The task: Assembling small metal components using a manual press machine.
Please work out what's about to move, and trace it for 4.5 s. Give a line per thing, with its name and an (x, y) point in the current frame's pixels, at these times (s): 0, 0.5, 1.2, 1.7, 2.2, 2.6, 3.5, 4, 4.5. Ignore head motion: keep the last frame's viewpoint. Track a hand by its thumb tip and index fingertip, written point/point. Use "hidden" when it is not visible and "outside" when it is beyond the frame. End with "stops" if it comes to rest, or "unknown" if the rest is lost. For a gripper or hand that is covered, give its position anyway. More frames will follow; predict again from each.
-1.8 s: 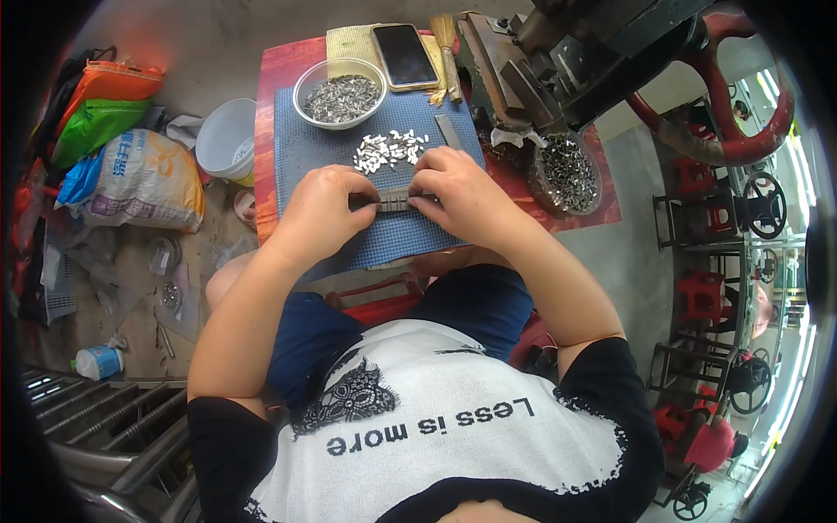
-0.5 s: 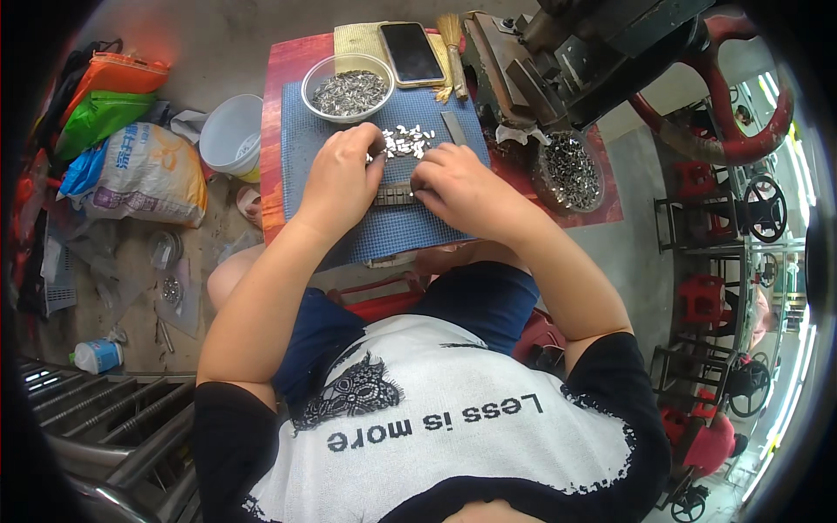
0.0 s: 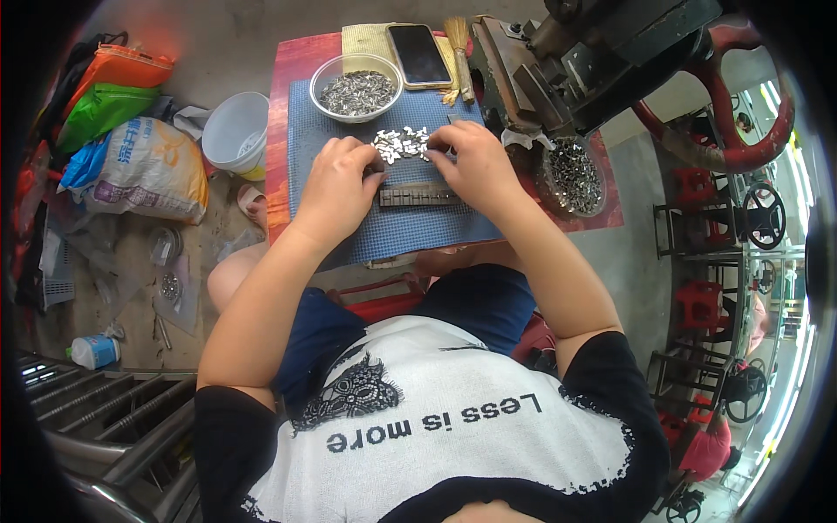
slotted metal jig bar: (418, 196) (418, 196) (396, 194) (403, 198) stops
left hand: (377, 174)/(375, 169) (381, 183)/(379, 173) (382, 208)/(377, 188) (375, 180)/(370, 168) (378, 169)/(375, 161) (379, 178)/(374, 169) (336, 114)/(328, 90) (357, 104)/(357, 90) (361, 94)/(363, 84)
right hand: (431, 155)/(433, 148) (427, 170)/(430, 160) (415, 188)/(412, 178) (399, 165)/(401, 157) (416, 170)/(418, 160) (441, 199)/(444, 191) (450, 179)/(457, 176) (428, 131)/(435, 127) (357, 78)/(366, 82)

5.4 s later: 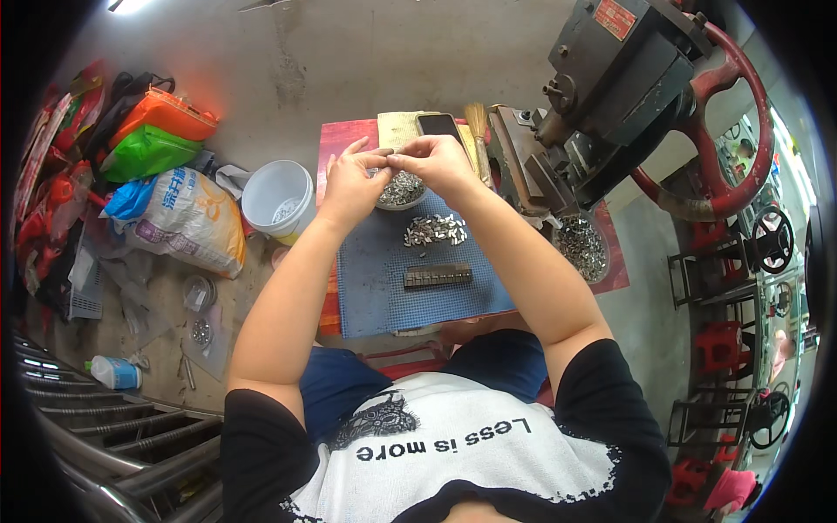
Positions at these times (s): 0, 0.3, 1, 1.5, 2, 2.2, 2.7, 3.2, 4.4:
slotted metal jig bar: (438, 276) (438, 276) (438, 276) (409, 273) (421, 276) (421, 276) (422, 275) (426, 274) (440, 274)
left hand: (398, 171)/(396, 161) (395, 175)/(385, 166) (401, 268)/(389, 256) (413, 285)/(397, 273) stops
right hand: (391, 154)/(394, 159) (390, 161)/(396, 164) (409, 262)/(416, 254) (408, 271)/(415, 260) (424, 271)/(427, 263) (409, 269)/(418, 260) (432, 268)/(434, 259) (438, 269)/(443, 260) (417, 184)/(427, 181)

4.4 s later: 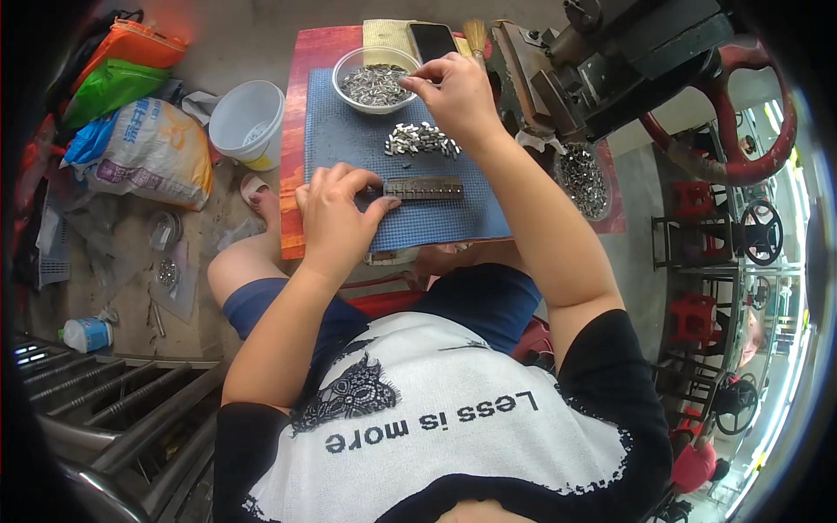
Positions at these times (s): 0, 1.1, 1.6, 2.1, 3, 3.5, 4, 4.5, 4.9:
slotted metal jig bar: (424, 190) (421, 190) (415, 193) (413, 198) (545, 97) (542, 98) (544, 99) (533, 78) (537, 88)
flat gray metal cover plate: hidden (472, 131) (420, 181) (419, 189) (566, 92) (564, 96) (570, 97) (553, 75) (557, 85)
left hand: (391, 202)/(376, 191) (394, 202)/(369, 177) (376, 188)/(373, 183) (386, 194)/(375, 187) (560, 141)/(530, 52) (564, 137)/(533, 52) (564, 139)/(527, 48) (552, 110)/(512, 28) unknown
right hand: (404, 87)/(415, 86) (465, 147)/(479, 141) (449, 190)/(445, 170) (436, 201)/(431, 182) (562, 107)/(571, 102) (561, 90)/(554, 95) (678, 118)/(701, 140) (744, 143)/(756, 154) (725, 152)/(741, 169)

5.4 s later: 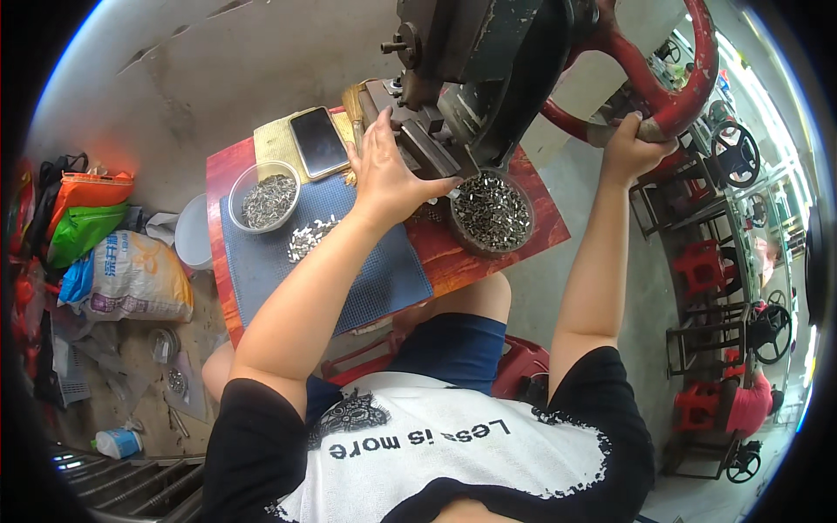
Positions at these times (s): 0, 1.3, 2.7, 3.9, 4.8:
slotted metal jig bar: (421, 150) (460, 186) (324, 284) stops
flat gray metal cover plate: (426, 145) (481, 187) (317, 238) stops
left hand: (453, 183)/(383, 109) (467, 223)/(433, 127) (309, 299)/(300, 280) (299, 287)/(297, 279) (293, 256)/(290, 251)
right hand: (633, 110)/(660, 123) (512, 188)/(509, 190) (326, 263)/(321, 254) (347, 242)/(348, 235) (363, 249)/(364, 243)

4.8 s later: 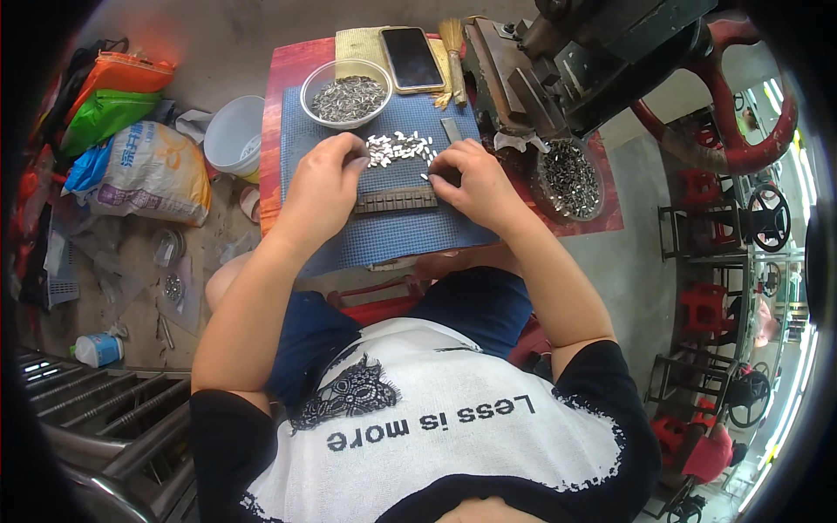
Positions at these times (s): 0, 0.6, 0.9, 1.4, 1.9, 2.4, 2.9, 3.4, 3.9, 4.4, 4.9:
slotted metal jig bar: (396, 201) (396, 200) (401, 199) (417, 199) (387, 203) (401, 200) (411, 200) (383, 203) (403, 202) (381, 206) (381, 206)
left hand: (364, 162)/(360, 156) (364, 205)/(361, 195) (361, 200)/(364, 189) (413, 157)/(417, 154) (381, 163)/(377, 154) (374, 203)/(371, 192) (401, 161)/(400, 151) (381, 157)/(377, 147) (380, 197)/(376, 187) (362, 196)/(361, 188) (349, 173)/(349, 164)
right hand: (436, 176)/(439, 170) (427, 199)/(425, 189) (436, 171)/(437, 160) (447, 178)/(450, 169) (412, 207)/(412, 197) (442, 161)/(444, 154) (431, 166)/(435, 157) (405, 204)/(402, 191) (430, 154)/(431, 145) (419, 158)/(425, 153) (387, 193)/(396, 180)

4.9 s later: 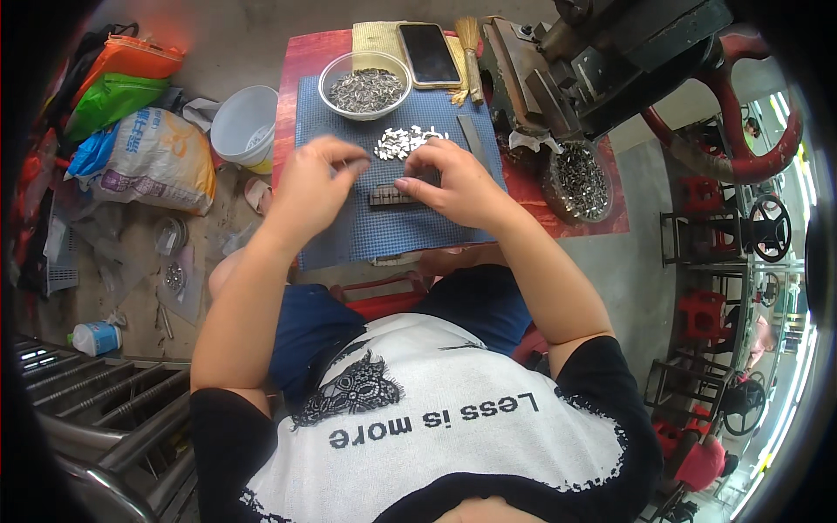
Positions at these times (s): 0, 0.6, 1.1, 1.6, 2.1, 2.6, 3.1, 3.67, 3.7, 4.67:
left hand: (364, 166)/(365, 156) (371, 99)/(373, 85) (370, 92)/(372, 79) (368, 78)/(370, 67) (367, 86)/(357, 78) (356, 104)/(359, 96) (338, 177)/(343, 160) (379, 206)/(365, 193) stops
right hand: (402, 187)/(411, 174) (427, 150)/(435, 141) (367, 73)/(377, 79) (355, 67)/(372, 77) (363, 69)/(369, 75) (373, 143)/(384, 141) (373, 188)/(382, 175) (394, 190)/(398, 182) (395, 190)/(399, 182) (416, 189)/(421, 176)

